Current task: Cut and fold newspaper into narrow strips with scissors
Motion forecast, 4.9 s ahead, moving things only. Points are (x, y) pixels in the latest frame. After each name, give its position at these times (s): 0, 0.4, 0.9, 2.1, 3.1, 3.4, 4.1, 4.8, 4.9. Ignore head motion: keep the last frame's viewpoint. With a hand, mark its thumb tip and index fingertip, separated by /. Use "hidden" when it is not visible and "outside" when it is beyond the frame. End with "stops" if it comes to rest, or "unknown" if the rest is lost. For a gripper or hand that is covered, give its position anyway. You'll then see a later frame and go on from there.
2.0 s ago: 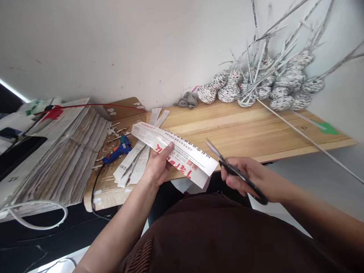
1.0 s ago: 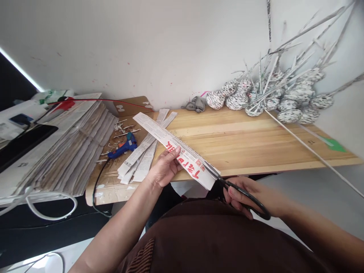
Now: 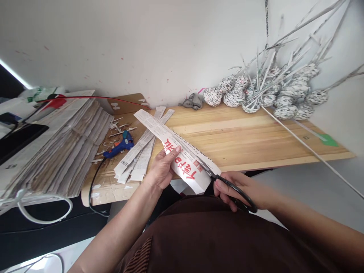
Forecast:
black-handled scissors: (226, 186) (229, 191) (218, 163) (210, 159) (210, 163) (209, 165) (225, 171) (225, 189) (224, 187)
newspaper strip with red lettering: (176, 148) (176, 149) (179, 153) (184, 147) (183, 145) (183, 147) (160, 139) (154, 137) (156, 137)
left hand: (183, 147)/(180, 146) (181, 148)/(178, 146) (189, 158)/(185, 154) (191, 155)/(186, 152) (185, 154)/(183, 150) (187, 156)/(184, 152) (172, 146)/(169, 143) (166, 142)/(162, 141) (169, 144)/(164, 143)
right hand: (210, 186)/(219, 196) (220, 202)/(231, 204) (205, 173)/(209, 165) (194, 172)/(203, 163) (195, 175)/(202, 165) (198, 175)/(202, 166) (209, 181)/(214, 178) (211, 192)/(213, 201) (208, 187)/(209, 197)

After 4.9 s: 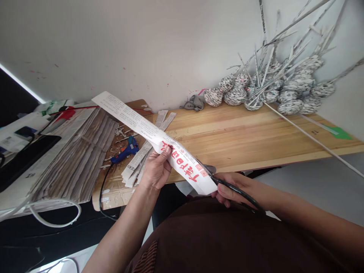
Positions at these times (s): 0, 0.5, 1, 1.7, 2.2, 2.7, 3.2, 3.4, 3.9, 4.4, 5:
black-handled scissors: (229, 187) (223, 185) (224, 183) (236, 183) (222, 166) (209, 151) (207, 145) (205, 147) (208, 161) (228, 188) (216, 182)
newspaper strip with red lettering: (159, 141) (161, 144) (166, 145) (165, 147) (160, 145) (172, 145) (179, 147) (169, 144) (155, 140) (133, 136) (154, 142)
left hand: (172, 147)/(168, 146) (177, 150)/(173, 149) (177, 150)/(174, 149) (179, 153)/(175, 151) (175, 151)/(171, 148) (191, 160)/(188, 156) (189, 155)/(185, 149) (188, 154)/(182, 149) (165, 138)/(157, 133) (136, 129)/(129, 128) (161, 138)/(154, 136)
right hand: (213, 188)/(215, 197) (209, 185)/(215, 198) (210, 180)/(212, 196) (227, 178)/(221, 200) unknown

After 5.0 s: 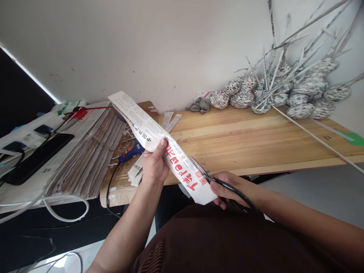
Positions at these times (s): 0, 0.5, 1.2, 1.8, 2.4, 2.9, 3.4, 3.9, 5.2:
newspaper strip with red lettering: (161, 143) (162, 146) (164, 143) (165, 143) (172, 147) (173, 146) (176, 148) (177, 149) (185, 155)
left hand: (167, 139)/(160, 137) (166, 140)/(160, 137) (179, 155)/(166, 143) (181, 154)/(165, 135) (187, 159)/(178, 149) (188, 158)/(178, 149) (190, 158)/(179, 149) (191, 158)/(180, 149) (197, 161)/(187, 153)
right hand: (209, 185)/(214, 198) (211, 186)/(210, 200) (213, 188)/(215, 198) (218, 188)/(213, 198) (214, 193)/(214, 198) (216, 188)/(215, 199) (217, 183)/(211, 196) (212, 185)/(208, 194) (218, 179)/(221, 197)

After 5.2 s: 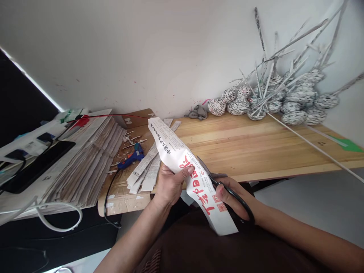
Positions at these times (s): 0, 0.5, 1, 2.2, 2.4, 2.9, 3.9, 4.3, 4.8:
newspaper strip with red lettering: (183, 162) (181, 163) (186, 165) (186, 164) (188, 166) (191, 167) (193, 172) (186, 171) (187, 176)
left hand: (194, 168)/(185, 160) (184, 160)/(177, 151) (190, 162)/(183, 149) (185, 156)/(177, 151) (189, 159)/(182, 153) (190, 160)/(183, 153) (192, 166)/(186, 158) (180, 156)/(171, 149) (184, 154)/(176, 149)
right hand: (215, 186)/(219, 204) (211, 196)/(221, 202) (212, 183)/(220, 202) (213, 187)/(224, 201) (211, 182)/(215, 201) (213, 183)/(220, 201) (211, 185)/(223, 201) (208, 190)/(222, 199) (206, 189)/(213, 202)

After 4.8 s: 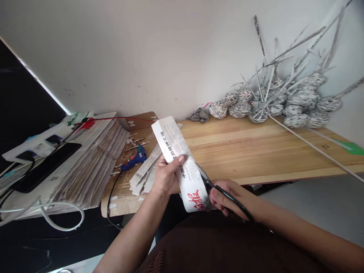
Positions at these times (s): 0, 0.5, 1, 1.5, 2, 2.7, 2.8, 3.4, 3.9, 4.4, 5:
newspaper strip with red lettering: (189, 178) (194, 184) (196, 185) (199, 193) (196, 188) (195, 192) (196, 194) (198, 196) (201, 198) (196, 192) (195, 191)
left hand: (186, 156)/(178, 152) (191, 158)/(186, 154) (192, 160)/(189, 157) (200, 165)/(197, 163) (186, 162)/(183, 158) (192, 160)/(185, 155) (194, 161)/(188, 157) (193, 161)/(187, 156) (200, 166)/(194, 160) (187, 157)/(181, 154) (198, 164)/(196, 163)
right hand: (208, 191)/(215, 205) (212, 184)/(214, 203) (214, 185)/(220, 203) (214, 181)/(217, 205) (207, 190)/(221, 200) (210, 184)/(216, 202) (211, 180)/(215, 203) (213, 183)/(220, 202) (215, 177)/(217, 201) (211, 183)/(223, 202) (214, 176)/(212, 196)

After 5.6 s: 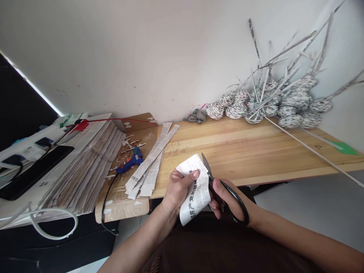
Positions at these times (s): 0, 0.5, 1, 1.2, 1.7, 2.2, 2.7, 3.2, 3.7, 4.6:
black-handled scissors: (222, 190) (223, 188) (239, 146) (247, 138) stops
newspaper strip with red lettering: (195, 196) (197, 198) (182, 174) (180, 164) (182, 159) (180, 163) (177, 163) (163, 165) (175, 174) (170, 178)
newspaper strip with black print: hidden hidden (209, 181) (213, 174) (210, 160) (203, 146) (206, 147) (198, 146) (211, 149) (215, 152)
left hand: (203, 172)/(200, 171) (202, 174)/(197, 172) (176, 138)/(169, 134) (171, 123)/(164, 120) (168, 116)/(162, 114) (160, 126)/(156, 124) (158, 129)/(153, 127) (153, 129)/(148, 127) (193, 150)/(194, 147) (184, 143)/(182, 138)
right hand: (212, 177)/(213, 200) (216, 176)/(214, 203) (237, 151)/(245, 153) (245, 141)/(252, 145) (217, 143)/(217, 138) (217, 146)/(216, 149) (215, 146)/(219, 148) (209, 161)/(212, 155) (215, 148)/(214, 153) (234, 155)/(221, 151)

